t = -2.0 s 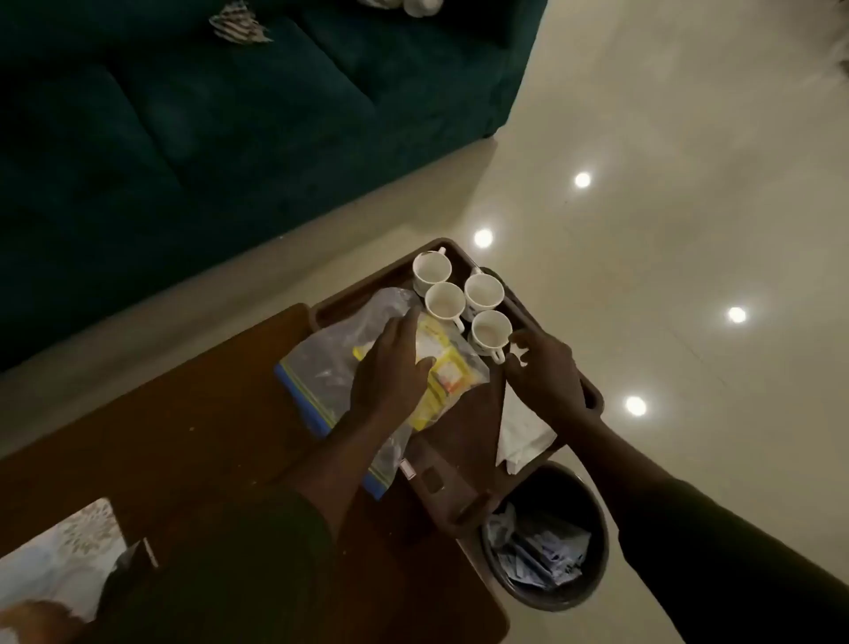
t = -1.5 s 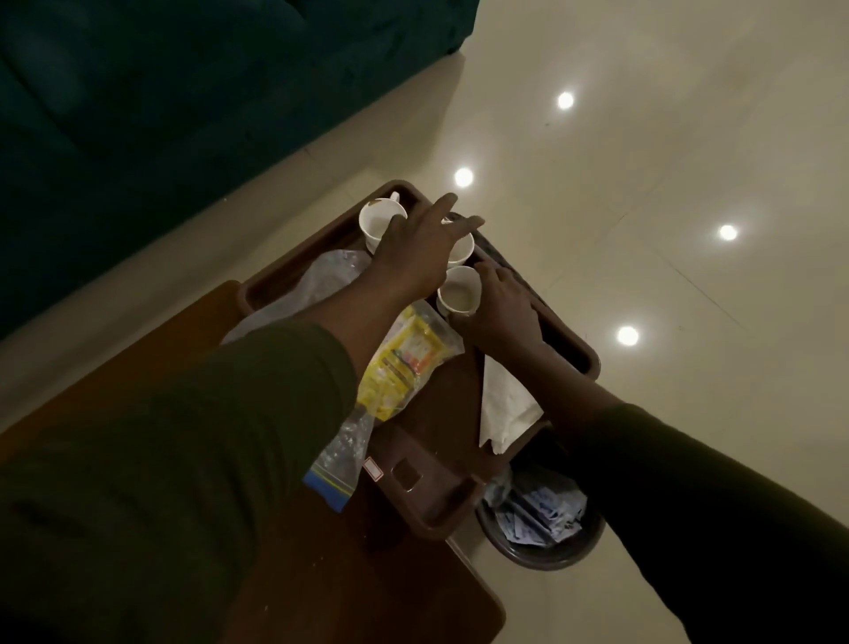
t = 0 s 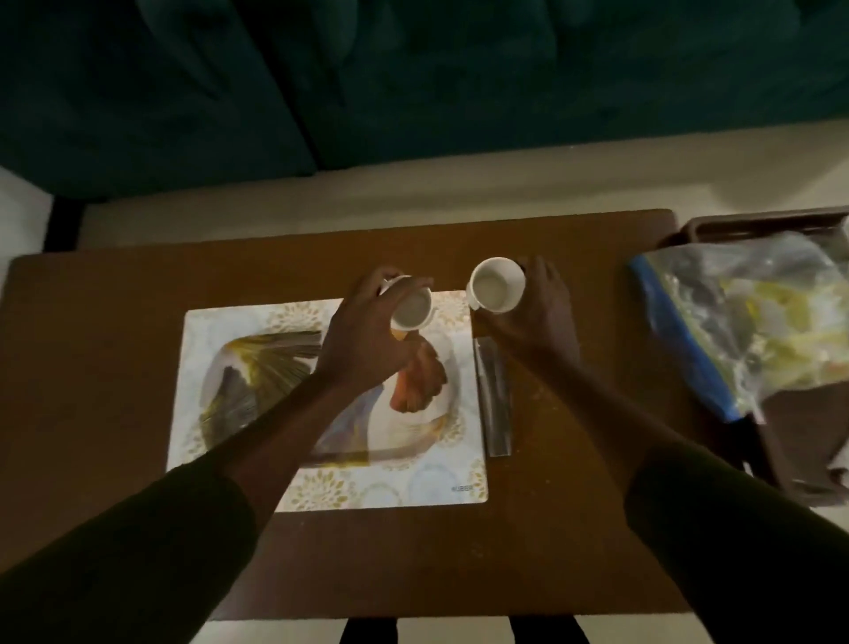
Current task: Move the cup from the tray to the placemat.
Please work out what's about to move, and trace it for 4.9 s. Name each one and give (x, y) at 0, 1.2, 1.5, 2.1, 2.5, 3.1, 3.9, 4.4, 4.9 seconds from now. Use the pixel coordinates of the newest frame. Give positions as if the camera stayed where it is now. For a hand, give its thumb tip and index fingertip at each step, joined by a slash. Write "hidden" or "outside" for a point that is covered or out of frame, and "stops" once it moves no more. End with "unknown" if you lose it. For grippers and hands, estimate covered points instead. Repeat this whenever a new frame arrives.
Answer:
white cup: (410, 304) (302, 377) (300, 361) (301, 353) stops
white cup: (496, 285) (344, 387) (340, 363) (343, 354) stops
left hand: (413, 337)/(424, 282) (308, 401)/(291, 349) (306, 385)/(291, 333) (307, 377)/(288, 324) (313, 383)/(279, 311) (481, 297)/(451, 224) outside/(846, 229) outside outside
right hand: (472, 316)/(508, 268) (324, 411)/(364, 362) (330, 380)/(349, 336) (341, 377)/(348, 325) (325, 389)/(355, 316) (528, 263)/(562, 232) outside outside outside

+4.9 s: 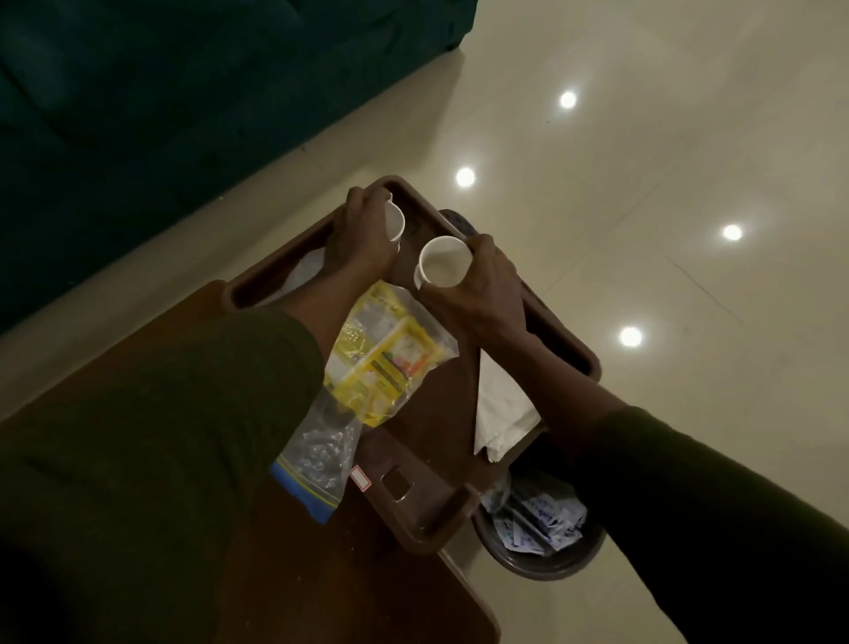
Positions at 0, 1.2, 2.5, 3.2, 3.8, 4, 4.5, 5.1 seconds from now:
white cup: (390, 222) outside outside outside outside outside outside outside
white cup: (444, 263) outside outside outside outside outside outside outside
left hand: (399, 237)/(387, 186) outside outside outside outside outside outside outside
right hand: (412, 275)/(460, 249) outside outside outside outside outside outside outside

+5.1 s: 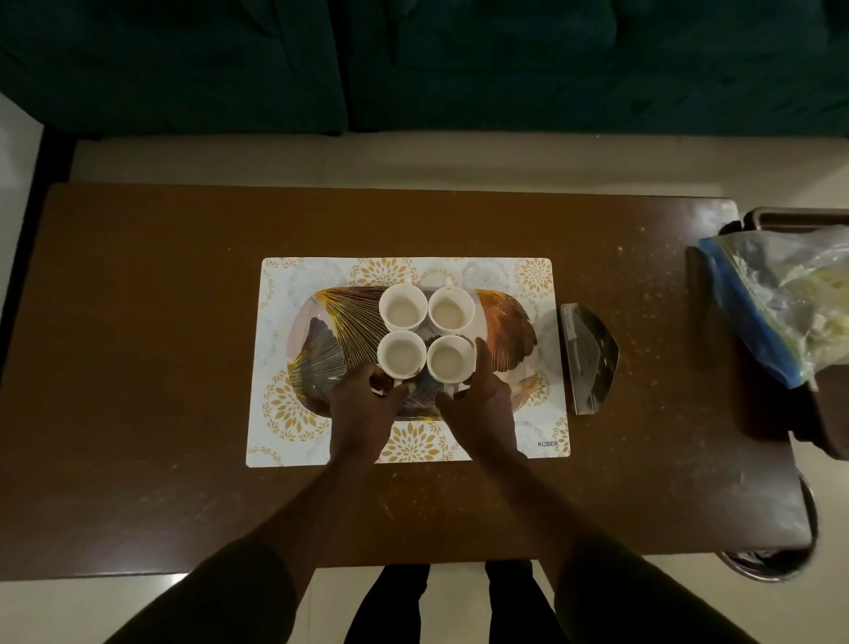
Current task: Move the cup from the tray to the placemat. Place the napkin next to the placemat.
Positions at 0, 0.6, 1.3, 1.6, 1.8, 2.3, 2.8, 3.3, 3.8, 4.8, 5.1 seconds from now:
folded white napkins: hidden outside outside outside outside outside outside outside outside (619, 330) (604, 339)
left hand: (413, 382)/(390, 383) (399, 299)/(374, 284) (820, 283)/(780, 236) outside outside outside outside outside outside (636, 381)/(636, 391) (620, 388)/(619, 390)
right hand: (433, 383)/(477, 333) (512, 288)/(539, 264) outside outside outside outside outside outside outside (652, 308)/(652, 284) (632, 316)/(630, 291)

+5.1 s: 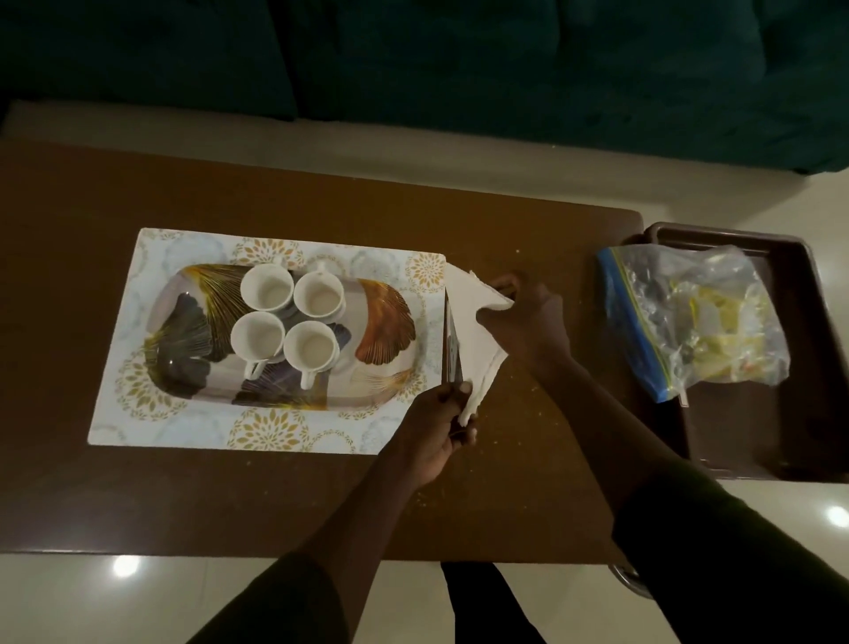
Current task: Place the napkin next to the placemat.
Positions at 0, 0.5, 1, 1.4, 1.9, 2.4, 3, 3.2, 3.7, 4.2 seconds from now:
folded white napkins: (476, 339) (487, 327) (492, 353) (484, 357) (479, 353) (466, 359) (464, 363) (463, 361) (462, 349) (464, 351)
left hand: (472, 387)/(478, 390) (477, 375)/(482, 363) (472, 361)/(480, 378) (466, 373)/(475, 390) (424, 378)/(442, 410) (427, 353)/(430, 355) (477, 370)/(452, 342) (471, 368)/(452, 341) (486, 391)/(444, 329) (478, 372)/(472, 340)
right hand: (486, 314)/(490, 289) (490, 292)/(505, 282) (470, 302)/(483, 289) (468, 314)/(473, 299) (460, 328)/(489, 307) (457, 345)/(476, 308) (477, 342)/(483, 327) (475, 340)/(480, 340) (477, 353)/(480, 342) (482, 352)/(483, 339)

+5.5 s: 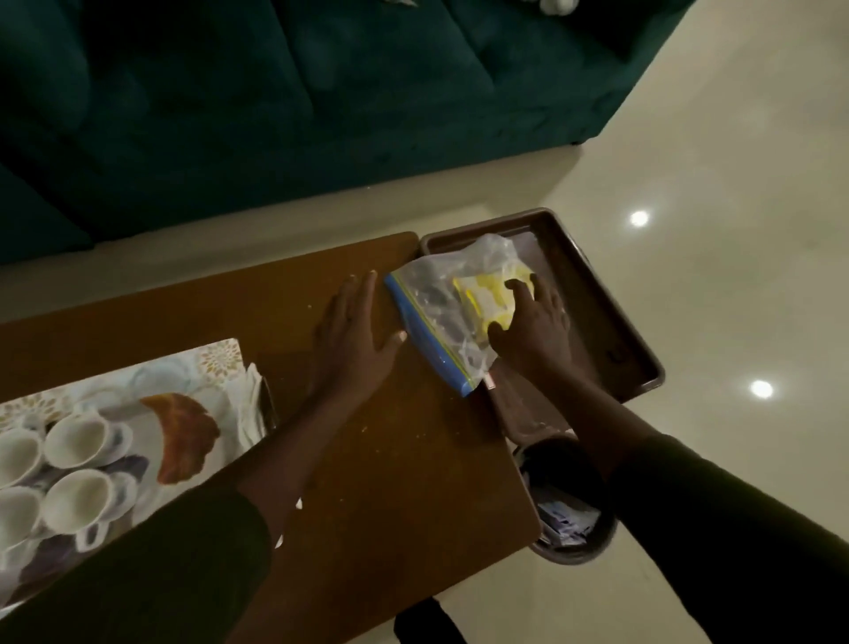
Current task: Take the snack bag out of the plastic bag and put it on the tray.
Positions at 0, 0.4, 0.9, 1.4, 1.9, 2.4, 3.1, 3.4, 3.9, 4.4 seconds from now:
clear zip bag with blue seal: (458, 305) (474, 307) (472, 300) (425, 252) (391, 341) (408, 343) (414, 360) (408, 352) (391, 335) (408, 331)
yellow Zoff snack packet: (492, 299) (509, 306) (506, 304) (463, 265) (364, 396) (413, 361) (390, 349) (404, 358) (489, 258) (531, 358)
yellow Zoff snack packet: hidden hidden hidden hidden hidden (358, 400) (353, 410) (356, 405) (381, 370) (400, 358)
left hand: (401, 330)/(368, 270) (449, 323)/(393, 317) (440, 308)/(434, 294) (392, 230)/(391, 217) (422, 312)/(441, 321) (410, 304)/(392, 329) (383, 309)/(370, 340) (375, 295)/(365, 335) (346, 276)/(345, 306) (377, 284)/(374, 322)
right hand: (493, 327)/(510, 282) (539, 320)/(576, 288) (541, 316)/(547, 321) (518, 294)/(508, 306) (476, 262)/(477, 257) (428, 330)/(413, 336) (396, 350)/(395, 362) (391, 337)/(395, 354) (510, 265)/(499, 258) (525, 375)/(531, 370)

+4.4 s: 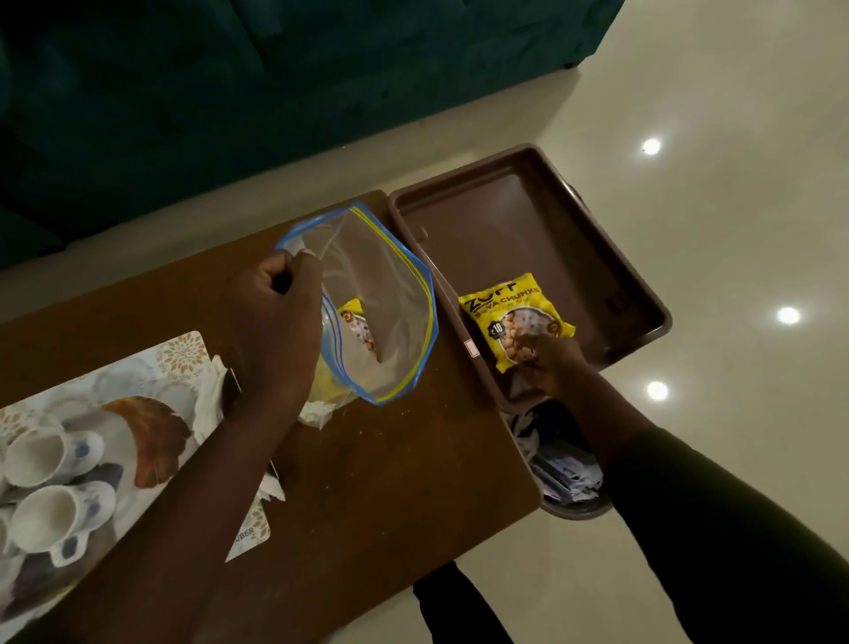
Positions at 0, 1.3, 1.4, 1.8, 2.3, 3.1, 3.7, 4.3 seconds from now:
clear zip bag with blue seal: (358, 308) (370, 352) (365, 351) (376, 344) (345, 291) (362, 284) (410, 278) (406, 274)
yellow Zoff snack packet: (516, 320) (458, 324) (458, 324) (458, 324) (458, 324) (458, 324) (458, 324) (538, 274)
yellow Zoff snack packet: (345, 343) hidden hidden (388, 359) (436, 260) (580, 266) (566, 277) (578, 277)
left hand: (306, 259)/(305, 305) (322, 295)/(314, 332) (319, 297)/(308, 335) (331, 287)/(325, 325) (307, 263)/(300, 300) (323, 238)/(314, 276) (375, 232)/(374, 264) (366, 211)/(372, 240)
right hand: (513, 338)/(521, 332) (370, 341)/(379, 326) (377, 354)/(378, 336) (361, 299)/(369, 304) (458, 249)/(433, 224) (600, 271)/(588, 254) (578, 278)/(595, 263) (506, 304)/(491, 273)

